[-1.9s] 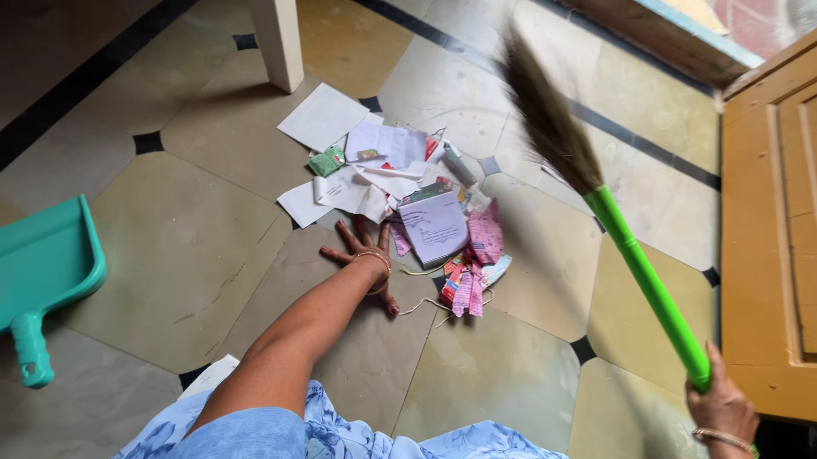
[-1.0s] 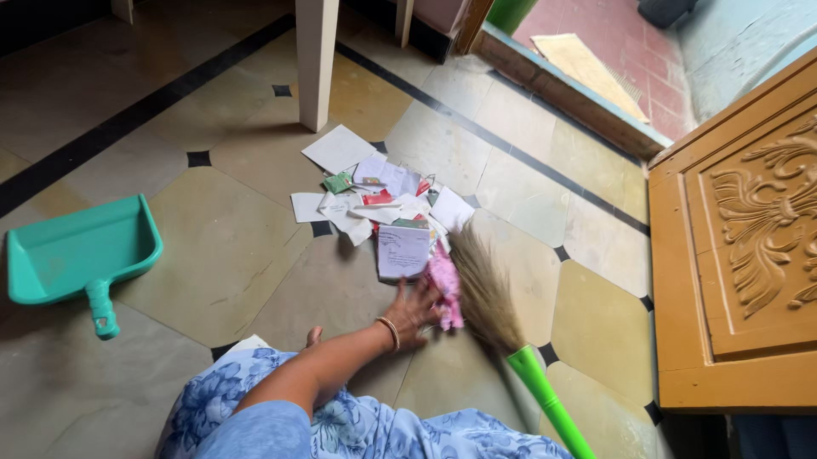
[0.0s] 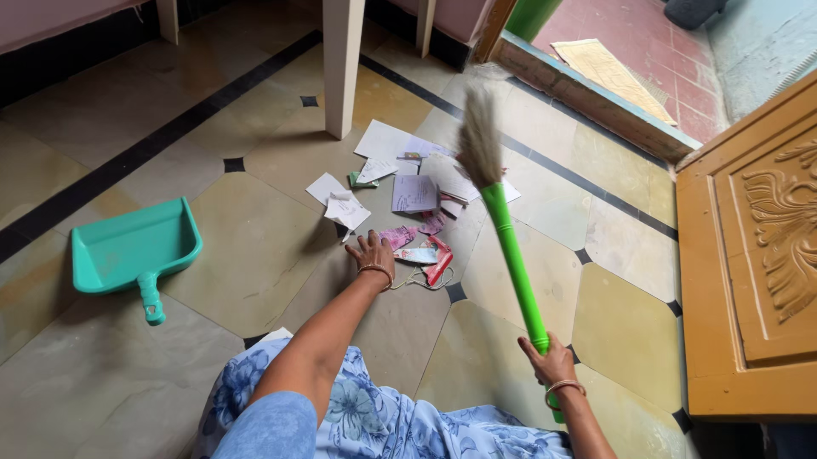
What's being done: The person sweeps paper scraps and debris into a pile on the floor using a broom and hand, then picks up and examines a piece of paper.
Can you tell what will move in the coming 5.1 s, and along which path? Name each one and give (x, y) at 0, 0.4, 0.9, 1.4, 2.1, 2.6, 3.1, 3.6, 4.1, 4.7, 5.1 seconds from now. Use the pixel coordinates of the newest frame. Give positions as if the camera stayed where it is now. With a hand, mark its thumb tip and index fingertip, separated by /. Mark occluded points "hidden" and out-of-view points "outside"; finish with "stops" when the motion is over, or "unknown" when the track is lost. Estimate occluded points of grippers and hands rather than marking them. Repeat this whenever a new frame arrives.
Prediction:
grass broom with green handle: (506, 236) (524, 239) (506, 256) (488, 224) (421, 180) (571, 246) (413, 241) (480, 265) (496, 214) (639, 259) (590, 185)
pile of paper scraps and wrappers: (406, 198) (411, 193) (399, 200) (409, 195) (390, 190) (394, 198) (382, 191) (404, 195) (438, 165) (473, 154) (473, 154)
left hand: (384, 261)/(379, 240) (400, 348)/(378, 266) (394, 349)/(376, 267) (399, 346)/(376, 264) (395, 348)/(375, 266) (399, 351)/(378, 268) (397, 347)/(377, 266) (399, 353)/(378, 271) (402, 349)/(381, 268) (452, 285)/(442, 248) (460, 272)/(449, 238)
right hand: (520, 343)/(534, 352) (519, 322)/(535, 337) (566, 366)/(585, 361) (499, 296)/(513, 277) (453, 267)/(464, 237) (533, 312)/(559, 295) (482, 354)/(487, 313) (576, 385)/(580, 347) (562, 334)/(574, 308) (574, 311)/(601, 307) (566, 273)/(589, 259)

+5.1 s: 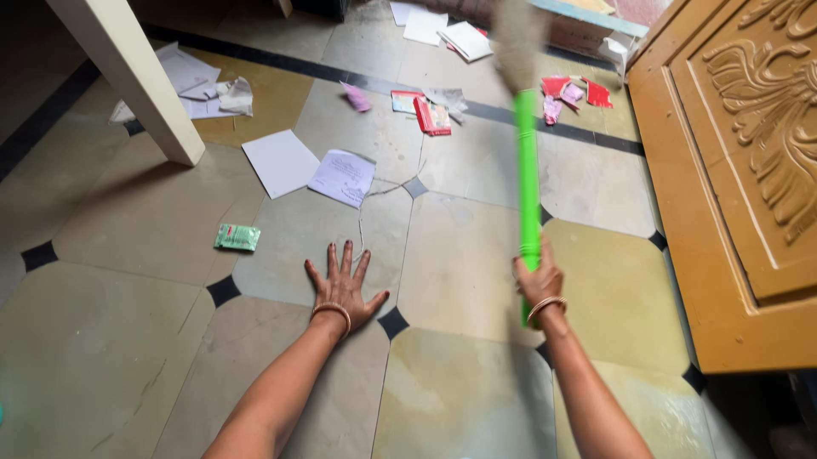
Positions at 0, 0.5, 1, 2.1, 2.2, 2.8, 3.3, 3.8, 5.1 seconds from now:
grass broom with green handle: (526, 140) (585, 138) (587, 135) (512, 185) (469, 182) (398, 213) (469, 201) (341, 288) (526, 177)
pile of paper scraps and wrappers: (370, 134) (370, 134) (370, 134) (370, 134) (370, 134) (333, 143) (371, 137) (350, 139) (399, 102)
right hand: (516, 258)/(541, 232) (598, 241)/(608, 206) (565, 214)/(584, 191) (520, 300)/(542, 266) (507, 313)/(524, 271) (471, 375)/(474, 319) (487, 329)/(513, 288) (503, 425)/(477, 360) (576, 336)/(600, 290)

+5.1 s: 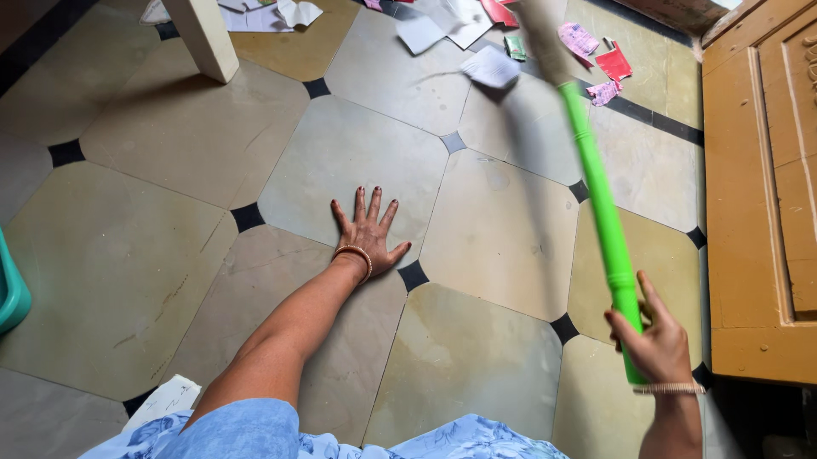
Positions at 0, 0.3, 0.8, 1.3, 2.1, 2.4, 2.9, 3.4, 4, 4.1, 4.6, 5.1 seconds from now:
grass broom with green handle: (585, 147) (605, 124) (448, 114) (505, 34) (501, 38) (434, 67) (576, 64) (451, 78) (453, 107) (394, 94) (355, 130) (314, 56)
pile of paper scraps and wrappers: (472, 41) (457, 16) (392, 22) (337, 13) (337, 13) (337, 13) (337, 13) (337, 13) (337, 13) (380, 47) (391, 46) (424, 59)
right hand: (608, 316)/(642, 274) (565, 214)/(589, 199) (514, 251)/(514, 203) (499, 125)/(522, 86) (502, 134)/(521, 98) (492, 192)/(488, 150) (548, 139)/(576, 111) (506, 190)/(500, 149) (456, 226)/(478, 181) (403, 194)/(423, 147) (352, 236)/(376, 193) (387, 154)/(371, 97)

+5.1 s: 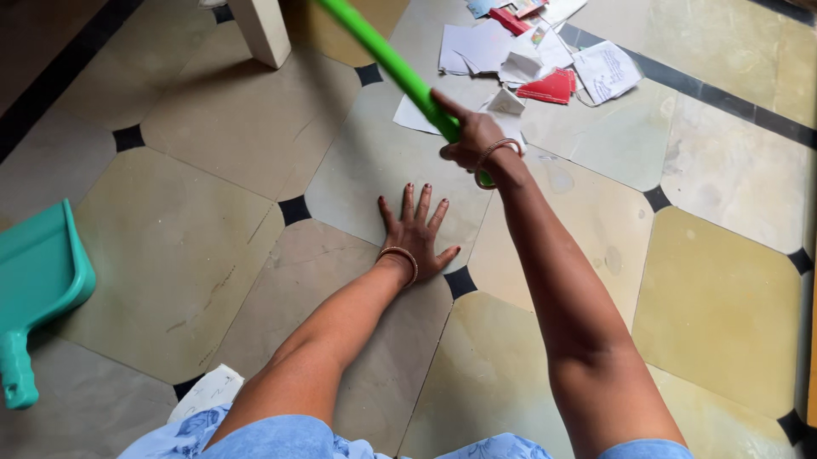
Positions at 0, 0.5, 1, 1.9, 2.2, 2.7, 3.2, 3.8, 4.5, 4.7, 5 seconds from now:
grass broom with green handle: (380, 51) (390, 31) (462, 92) (441, 94) (447, 83) (508, 128) (617, 224) (633, 204) (711, 223) (684, 188) (802, 218)
pile of paper scraps and wrappers: (517, 61) (517, 61) (517, 61) (517, 61) (517, 61) (517, 61) (629, 103) (675, 110) (646, 100) (639, 96) (624, 85)
left hand: (454, 249)/(441, 199) (453, 249)/(442, 201) (451, 249)/(439, 202) (404, 234)/(419, 190) (450, 257)/(439, 214) (457, 256)/(449, 206) (450, 254)/(440, 211) stops
right hand: (447, 157)/(435, 95) (501, 90)/(459, 67) (454, 191)/(477, 142) (407, 174)/(438, 138) (415, 135)/(427, 117) (477, 210)/(484, 183) (565, 350)/(605, 309) (591, 327)/(631, 290) (644, 331)/(703, 295) (634, 322)/(675, 281) (679, 310)/(734, 295)

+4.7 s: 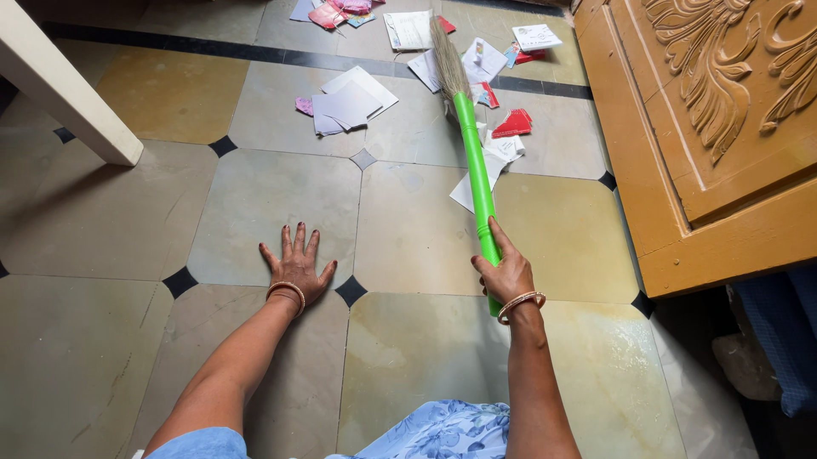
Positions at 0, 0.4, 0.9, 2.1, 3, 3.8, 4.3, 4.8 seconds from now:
grass broom with green handle: (472, 147) (554, 141) (507, 135) (565, 332) (653, 351) (649, 274) (660, 281) (675, 291)
carved wooden door: (705, 128) (705, 128) (705, 128) (705, 128) (739, 135) (670, 116) outside outside
pile of paper scraps and wrappers: (428, 87) (415, 75) stops
left hand: (332, 263)/(315, 230) (333, 263)/(316, 230) (333, 264)/(317, 231) (619, 267)/(591, 209) (779, 152)/(792, 49) (661, 120)/(659, 36) (792, 159)/(770, 61) outside
right hand: (480, 261)/(497, 217) (509, 239)/(543, 212) (504, 251)/(529, 211) outside (572, 432)/(620, 429) (637, 388)/(666, 347) (645, 336)/(667, 297) (666, 332)/(683, 293)

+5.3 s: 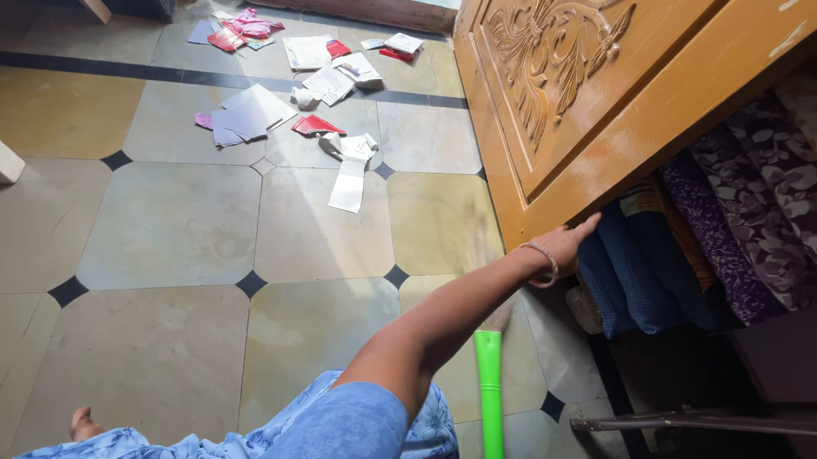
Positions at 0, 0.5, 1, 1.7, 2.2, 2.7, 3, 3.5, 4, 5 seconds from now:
grass broom with green handle: (489, 363) (459, 189) (428, 135) (390, 178) (314, 196) (258, 160) (275, 162) (239, 103) (371, 102) (235, 77)
carved wooden door: (594, 96) (391, 93) stops
pile of paper scraps and wrappers: (306, 96) (306, 96) (306, 96) (306, 96) (215, 99) (160, 99) (127, 131) (114, 132) stops
left hand: (566, 260)/(595, 215) (299, 327)/(263, 254) (283, 317)/(251, 240) (283, 327)/(247, 248) (196, 381)/(176, 286) (172, 402)/(165, 298) (177, 394)/(168, 293) (179, 367)/(160, 275) (179, 360)/(159, 268) (178, 356)/(160, 267)
right hand: (499, 386)/(524, 356) (426, 263)/(459, 244) (420, 224)/(438, 200) (388, 285)/(404, 256) (385, 317)/(390, 277) (330, 262)/(326, 219) (359, 274)/(357, 234) (287, 185)/(294, 151) (363, 164)/(385, 148) (277, 151)/(286, 115)

